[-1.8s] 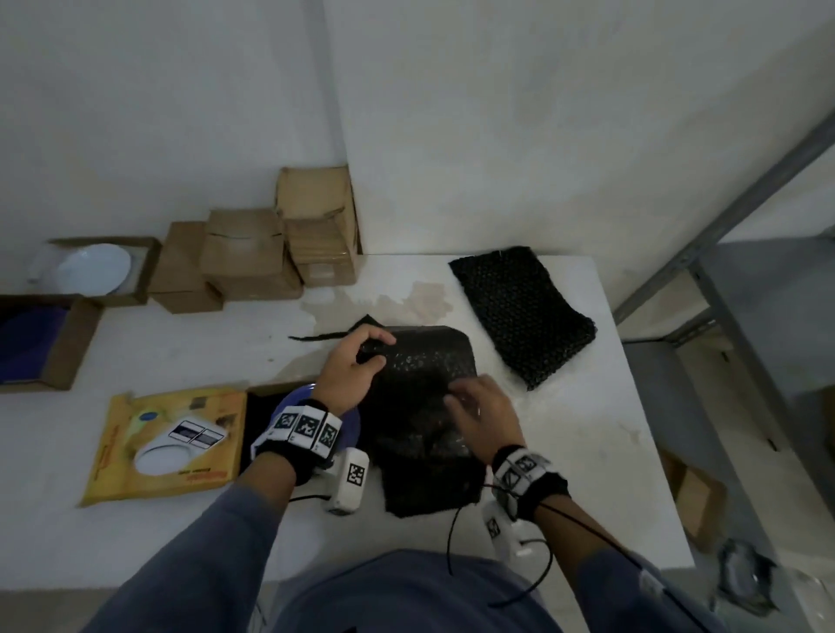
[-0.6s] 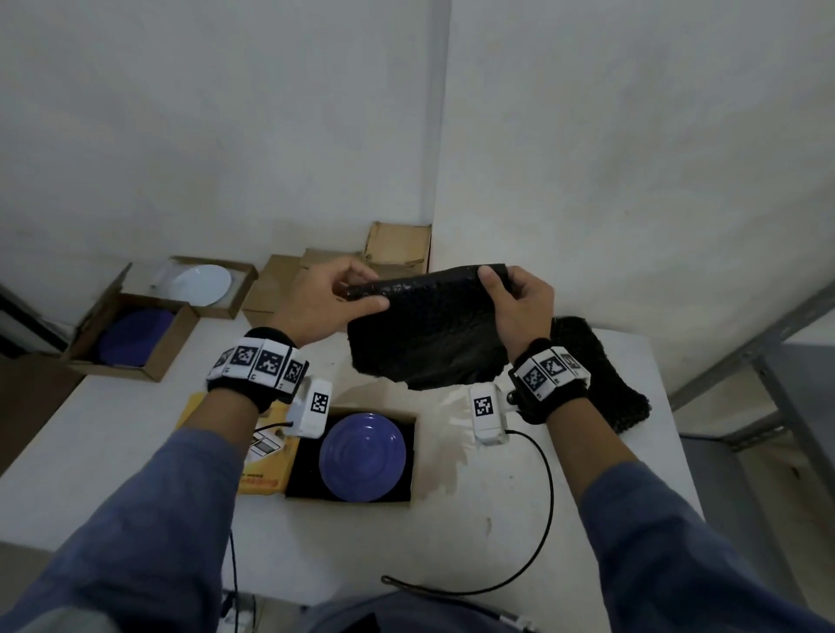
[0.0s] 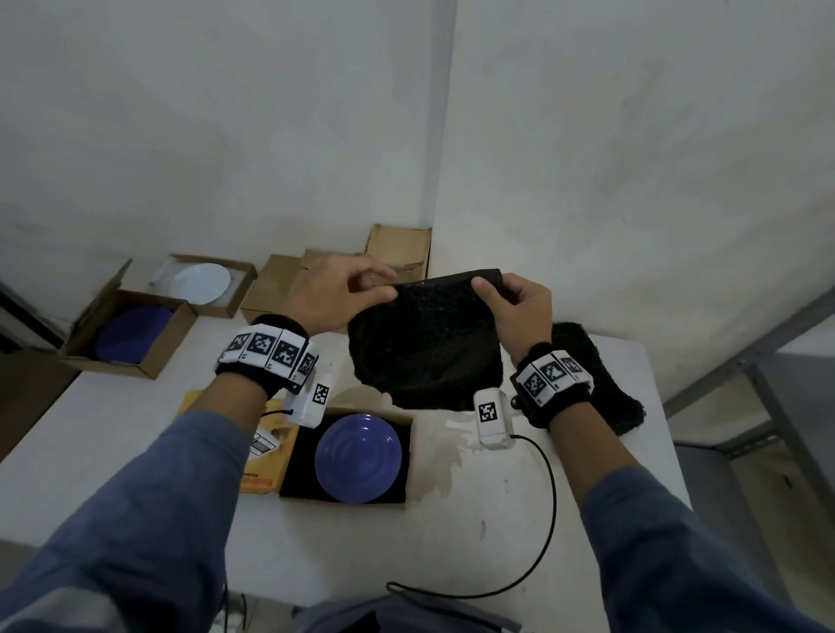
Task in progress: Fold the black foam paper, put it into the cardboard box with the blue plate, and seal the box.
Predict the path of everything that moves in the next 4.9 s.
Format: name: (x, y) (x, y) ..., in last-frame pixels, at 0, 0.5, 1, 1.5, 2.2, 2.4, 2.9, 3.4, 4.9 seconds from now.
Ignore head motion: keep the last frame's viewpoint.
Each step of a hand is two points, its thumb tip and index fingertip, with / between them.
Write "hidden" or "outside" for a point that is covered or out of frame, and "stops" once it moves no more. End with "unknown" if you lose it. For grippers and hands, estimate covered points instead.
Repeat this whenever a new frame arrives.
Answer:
black foam sheet: (425, 339) (424, 354) (399, 367) (347, 435) (353, 441) (354, 440) (354, 446) stops
left hand: (393, 293)/(394, 279) (402, 321)/(394, 327) (371, 329)/(371, 341) (283, 434)/(283, 417) (303, 477)/(324, 416) (310, 484)/(332, 411) (310, 479)/(332, 417) (312, 481)/(345, 412) (331, 494)/(357, 419)
right hand: (476, 281)/(481, 294) (473, 278)/(489, 305) (425, 356)/(432, 320) (384, 393)/(391, 380) (365, 489)/(369, 427) (368, 488)/(371, 419) (362, 489)/(375, 416) (365, 487)/(379, 414) (377, 487)/(375, 417)

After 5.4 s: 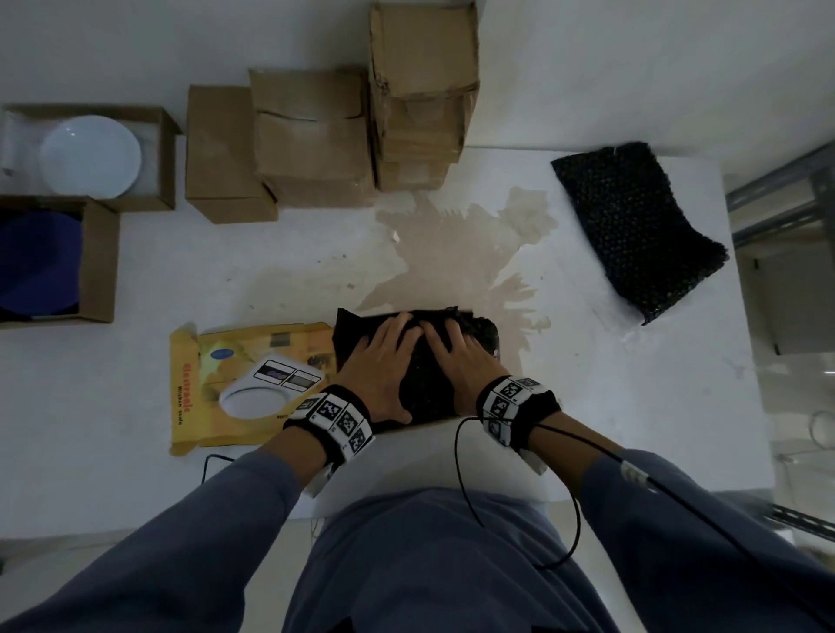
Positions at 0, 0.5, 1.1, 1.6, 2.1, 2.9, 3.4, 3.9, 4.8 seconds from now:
left hand: (412, 421)/(416, 330) (411, 420)/(417, 333) (412, 420)/(419, 337) (412, 419)/(420, 338) (413, 418)/(422, 339) (416, 415)/(421, 334) (423, 410)/(455, 322) (427, 404)/(460, 324) (429, 381)/(457, 326)
right hand: (450, 401)/(428, 321) (410, 381)/(442, 321) (408, 392)/(450, 333) (413, 391)/(449, 341) (405, 385)/(449, 335) (435, 385)/(450, 349) (425, 393)/(447, 346) (422, 391)/(452, 351) (420, 397)/(448, 375)

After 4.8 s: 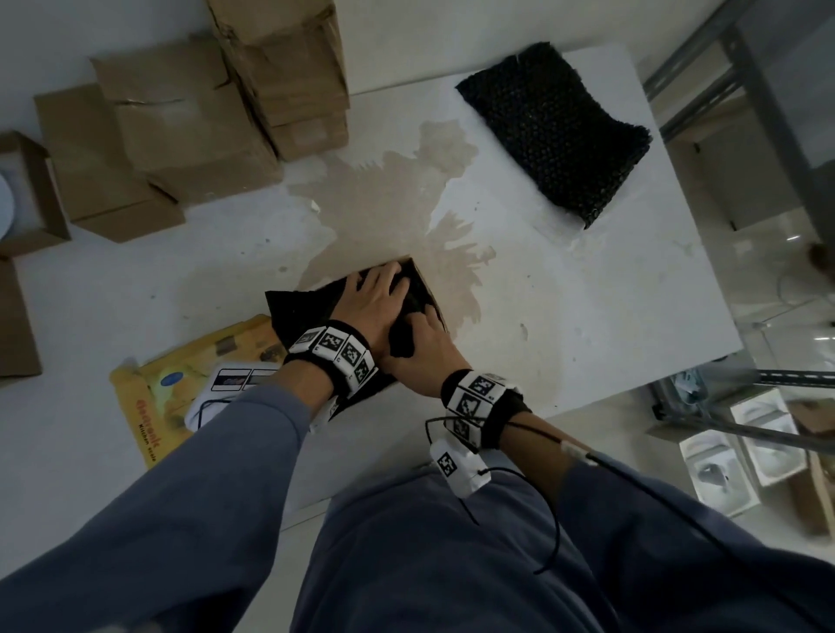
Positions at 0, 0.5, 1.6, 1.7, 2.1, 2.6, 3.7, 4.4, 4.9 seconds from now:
left hand: (388, 342)/(401, 279) (388, 352)/(414, 281) (357, 390)/(336, 297) (359, 386)/(331, 293) (358, 386)/(329, 298) (354, 376)/(328, 297) (338, 396)/(309, 312) (341, 389)/(312, 308) (356, 387)/(316, 305)
right hand: (377, 358)/(402, 330) (390, 354)/(407, 328) (397, 373)/(356, 286) (399, 372)/(357, 281) (396, 368)/(357, 279) (366, 373)/(344, 288) (364, 381)/(338, 291) (375, 366)/(355, 296) (422, 346)/(378, 281)

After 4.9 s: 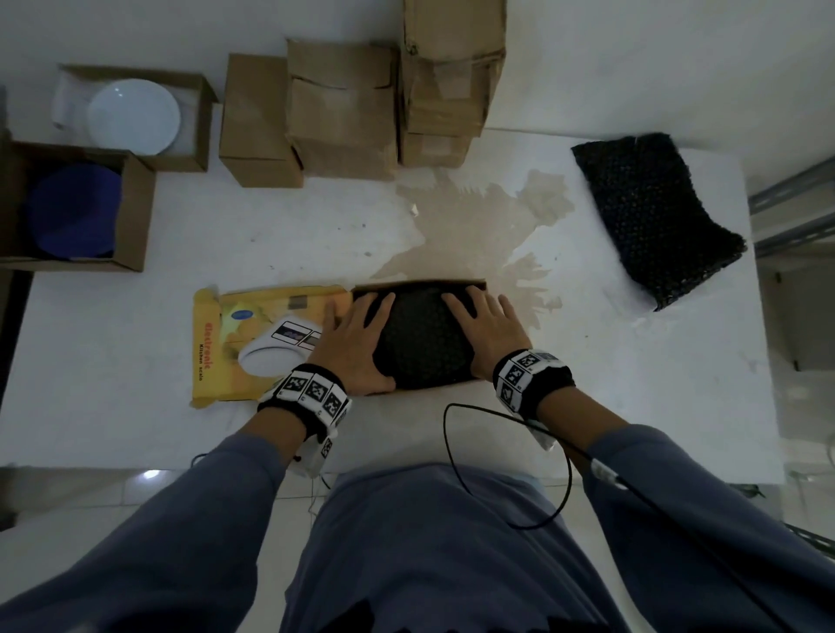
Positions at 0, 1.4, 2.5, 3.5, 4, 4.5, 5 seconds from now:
black foam sheet: (421, 335) (424, 335) (419, 332) (368, 367) (371, 376) (371, 376) hidden
flat cardboard box with yellow-lined lid: (360, 339) (360, 339) (363, 341) (318, 317) (357, 355) (381, 381) (376, 377)
left hand: (398, 380)/(389, 294) (409, 378)/(392, 294) (340, 375)/(348, 403) (275, 337)/(264, 330) (260, 367)/(279, 356) (364, 421)/(360, 409) (381, 432)/(351, 423)
right hand: (468, 365)/(449, 292) (481, 363)/(476, 349) (444, 348)/(458, 307) (362, 294)/(369, 275) (360, 259)/(352, 282) (415, 364)/(401, 325) (440, 371)/(419, 345)

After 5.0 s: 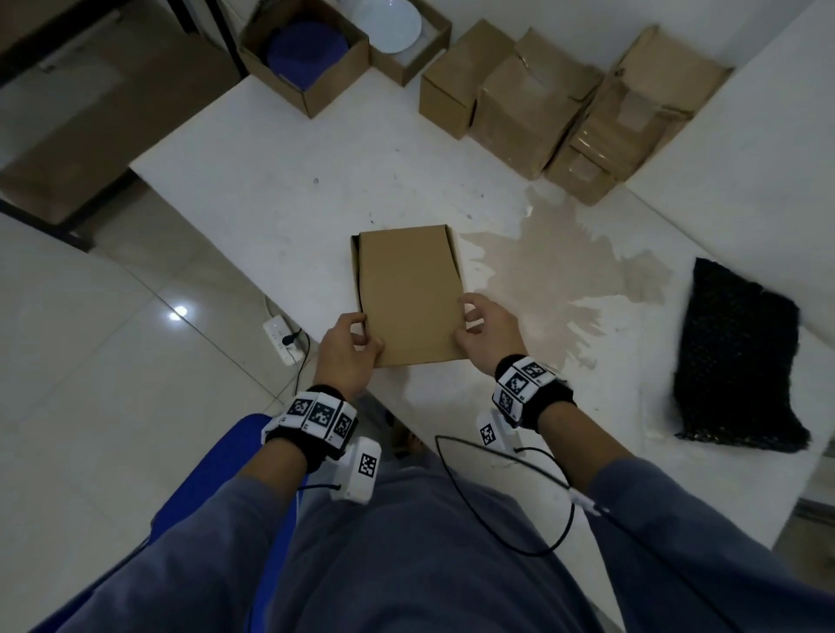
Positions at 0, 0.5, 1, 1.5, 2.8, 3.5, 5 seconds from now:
left hand: (380, 335)/(364, 315) (378, 343)/(365, 327) (380, 348)/(361, 349) (381, 360)/(363, 363) (384, 387)/(364, 367) (384, 386)/(366, 359) (376, 368)/(367, 343)
right hand: (458, 329)/(457, 300) (460, 336)/(459, 307) (457, 338)/(470, 327) (457, 343)/(468, 345) (459, 375)/(470, 353) (463, 376)/(473, 358) (463, 354)/(457, 313)

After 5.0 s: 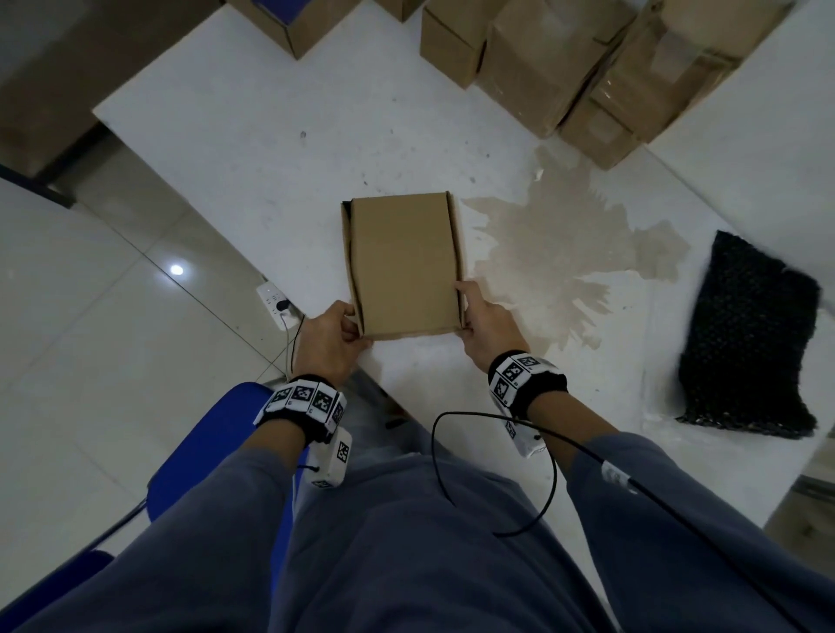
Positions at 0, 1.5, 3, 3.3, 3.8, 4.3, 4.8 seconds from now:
flat cardboard box with yellow-lined lid: (402, 266) (413, 244) (425, 231) (452, 76) outside outside outside
left hand: (368, 343)/(359, 316) (376, 210)/(374, 179) (396, 247)/(374, 237) (430, 120)/(399, 103) (506, 16)/(506, 32) (376, 50)/(383, 37) unknown
right hand: (460, 330)/(456, 286) (422, 266)/(473, 218) (441, 274)/(484, 244) (495, 116)/(529, 72) (530, 67)/(547, 16) (516, 69)/(534, 39) unknown

